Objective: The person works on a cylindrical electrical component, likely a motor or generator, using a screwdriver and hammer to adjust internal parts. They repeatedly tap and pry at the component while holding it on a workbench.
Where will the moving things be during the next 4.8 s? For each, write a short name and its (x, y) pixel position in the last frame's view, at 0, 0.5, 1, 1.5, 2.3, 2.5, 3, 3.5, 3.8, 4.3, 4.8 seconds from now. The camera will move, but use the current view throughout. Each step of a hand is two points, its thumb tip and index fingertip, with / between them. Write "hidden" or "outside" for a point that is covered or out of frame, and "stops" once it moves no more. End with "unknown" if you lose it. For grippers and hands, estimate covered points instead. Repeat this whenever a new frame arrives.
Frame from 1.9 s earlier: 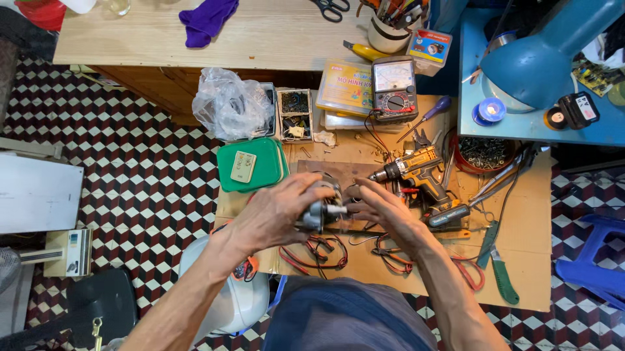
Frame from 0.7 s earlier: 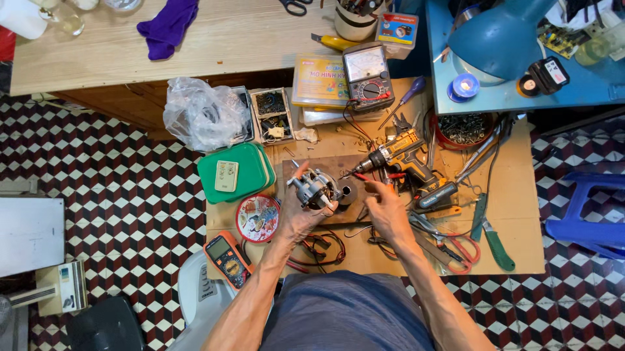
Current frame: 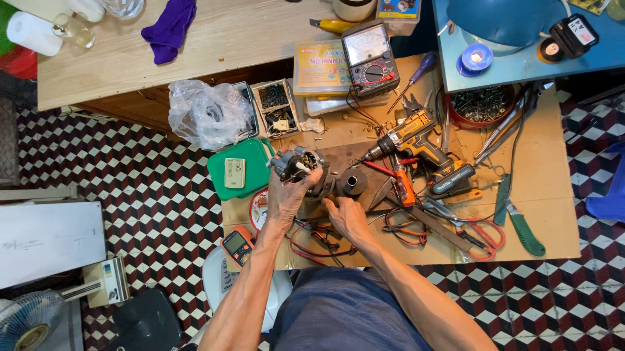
small electric motor with shaft: (296, 166) (302, 168) (327, 168) (326, 170) (320, 169) (320, 169) (312, 166) (288, 168) (282, 167) (285, 167) (295, 165)
short metal socket tube: (330, 183) (331, 184) (351, 176) (347, 177) (345, 173) (345, 174) (343, 175) (325, 161) (314, 160) (313, 161) (325, 167)
left hand: (317, 176)/(290, 148) (326, 181)/(296, 147) (347, 187)/(322, 145) (344, 192)/(318, 145) (339, 185)/(314, 146) (338, 186)/(315, 146) (330, 178)/(309, 149) (283, 163)/(282, 161) (278, 160)/(279, 159) (281, 162)/(281, 161) (314, 176)/(302, 158)
right hand: (326, 200)/(335, 211) (329, 191)/(335, 207) (358, 190)/(361, 174) (348, 186)/(348, 170) (348, 184)/(345, 168) (349, 185)/(346, 169) (346, 184)/(345, 169) (330, 176)/(327, 158) (317, 172)/(314, 155) (319, 173)/(314, 151) (333, 180)/(328, 166)

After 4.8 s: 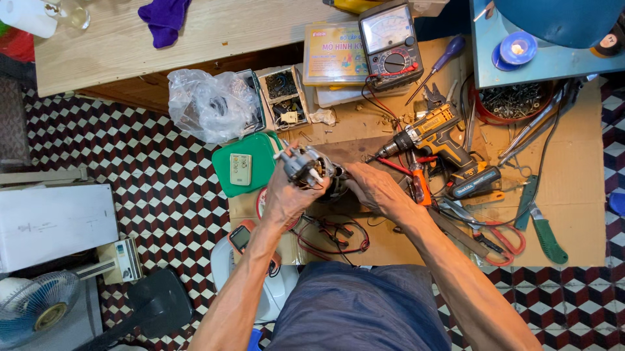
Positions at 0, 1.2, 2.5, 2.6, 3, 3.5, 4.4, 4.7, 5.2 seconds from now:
small electric motor with shaft: (307, 169) (330, 180) (327, 186) (325, 185) (326, 186) (326, 184) (324, 185) (320, 189) (318, 191)
short metal socket tube: (339, 173) (354, 182) (351, 189) (351, 189) (351, 189) (351, 189) (351, 189) (351, 189) hidden
left hand: (327, 182)/(315, 160) (346, 202)/(319, 151) (348, 199)/(314, 164) (349, 199)/(315, 164) (350, 198)/(315, 164) (351, 199)/(316, 164) (349, 199)/(316, 165) (343, 202)/(308, 170) (337, 199)/(304, 174)
right hand: (347, 185)/(343, 169) (362, 192)/(357, 171) (415, 185)/(412, 182) (429, 178)/(428, 171) (447, 163)/(447, 156) (452, 152)/(445, 153) (466, 144)/(459, 137) (407, 166)/(400, 166) (348, 195)/(345, 184)

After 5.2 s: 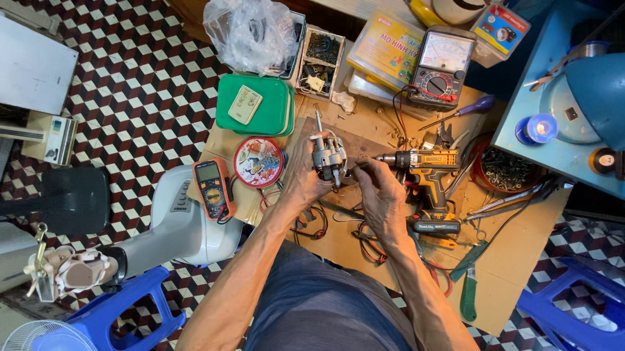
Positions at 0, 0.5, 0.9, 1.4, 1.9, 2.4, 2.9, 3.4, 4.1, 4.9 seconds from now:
left hand: (341, 173)/(325, 133) (339, 170)/(324, 134) (337, 167)/(324, 133) (340, 179)/(305, 122) (335, 185)/(348, 142) (329, 189)/(357, 151) (343, 169)/(355, 151) (344, 179)/(356, 159) (354, 168)/(357, 157) (340, 170)/(351, 150)
right hand: (358, 173)/(360, 162) (352, 172)/(354, 163) (348, 176)/(349, 165) (344, 176)/(345, 167) (345, 171)/(348, 162) (348, 171)/(353, 161) (349, 168)/(355, 156) (355, 172)/(360, 158) (351, 173)/(356, 157) (351, 170)/(356, 155)

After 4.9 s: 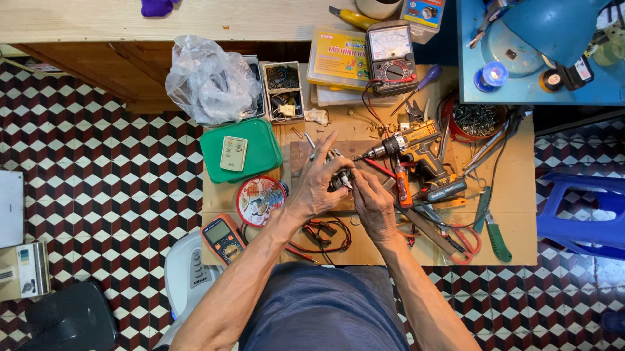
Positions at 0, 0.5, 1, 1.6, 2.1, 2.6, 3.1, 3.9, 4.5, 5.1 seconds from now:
hammer with dark handle: (426, 229) (426, 229) (426, 229) (426, 229) (426, 229) (421, 226) (395, 220) (376, 172) stops
right hand: (354, 184)/(354, 169) (353, 187)/(353, 170) (356, 187)/(351, 167) (357, 184)/(357, 173) (357, 183)/(358, 172) (404, 227)/(415, 211) (395, 237)/(399, 241) (357, 176)/(359, 176) (355, 175)/(357, 178) (354, 173)/(356, 182)

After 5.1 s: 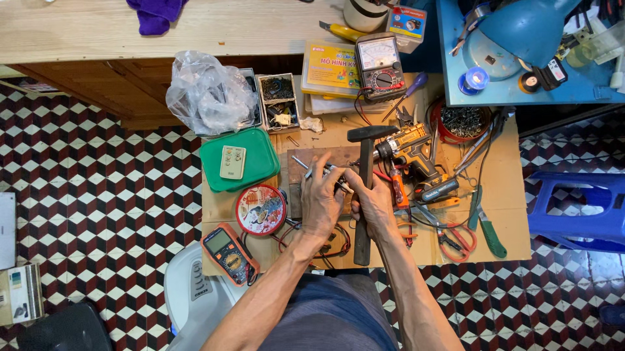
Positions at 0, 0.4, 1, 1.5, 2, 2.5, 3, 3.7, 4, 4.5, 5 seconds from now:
hammer with dark handle: (365, 171) (366, 171) (366, 172) (364, 173) (364, 173) (366, 171) (388, 194) (374, 199) (396, 196) (380, 160) (378, 159)
left hand: (340, 190)/(343, 169) (338, 183)/(341, 162) (343, 193)/(319, 156) (345, 192)/(345, 165) (344, 190)/(342, 169) (345, 186)/(344, 171) (338, 185)/(342, 172) (343, 180)/(348, 170) (343, 182)/(349, 172) (344, 182)/(342, 172) (351, 183)/(343, 171)
right hand: (349, 172)/(352, 181) (348, 175)/(352, 182) (347, 174)/(350, 180) (346, 175)/(350, 179) (348, 172)/(355, 181) (352, 172)/(353, 180) (372, 205)/(370, 209) (361, 215)/(359, 211) (375, 210)/(377, 208) (353, 172)/(355, 175) (352, 171)/(354, 173)

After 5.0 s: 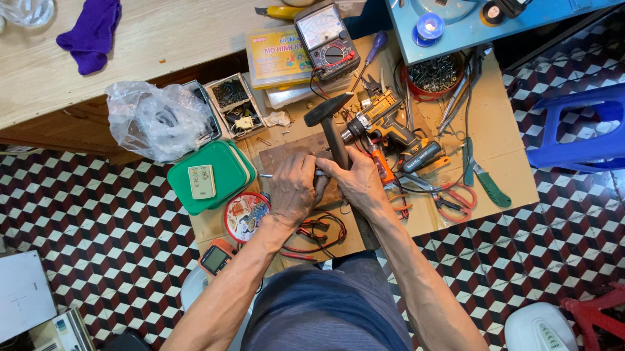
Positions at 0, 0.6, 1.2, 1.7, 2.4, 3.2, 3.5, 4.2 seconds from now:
hammer with dark handle: (337, 148) (343, 149) (346, 152) (348, 154) (349, 153) (358, 189) (349, 187) (344, 189)
left hand: (326, 174)/(313, 164) (334, 183)/(318, 162) (330, 173)/(317, 165) (328, 195)/(321, 164) (333, 183)/(323, 164) (328, 176)/(322, 167) stops
right hand: (321, 162)/(326, 162) (325, 159)/(328, 161) (326, 165)/(334, 168) (329, 166)/(337, 168) (331, 165)/(335, 164) (352, 215)/(363, 190) (351, 213)/(357, 187) (347, 213)/(352, 188)

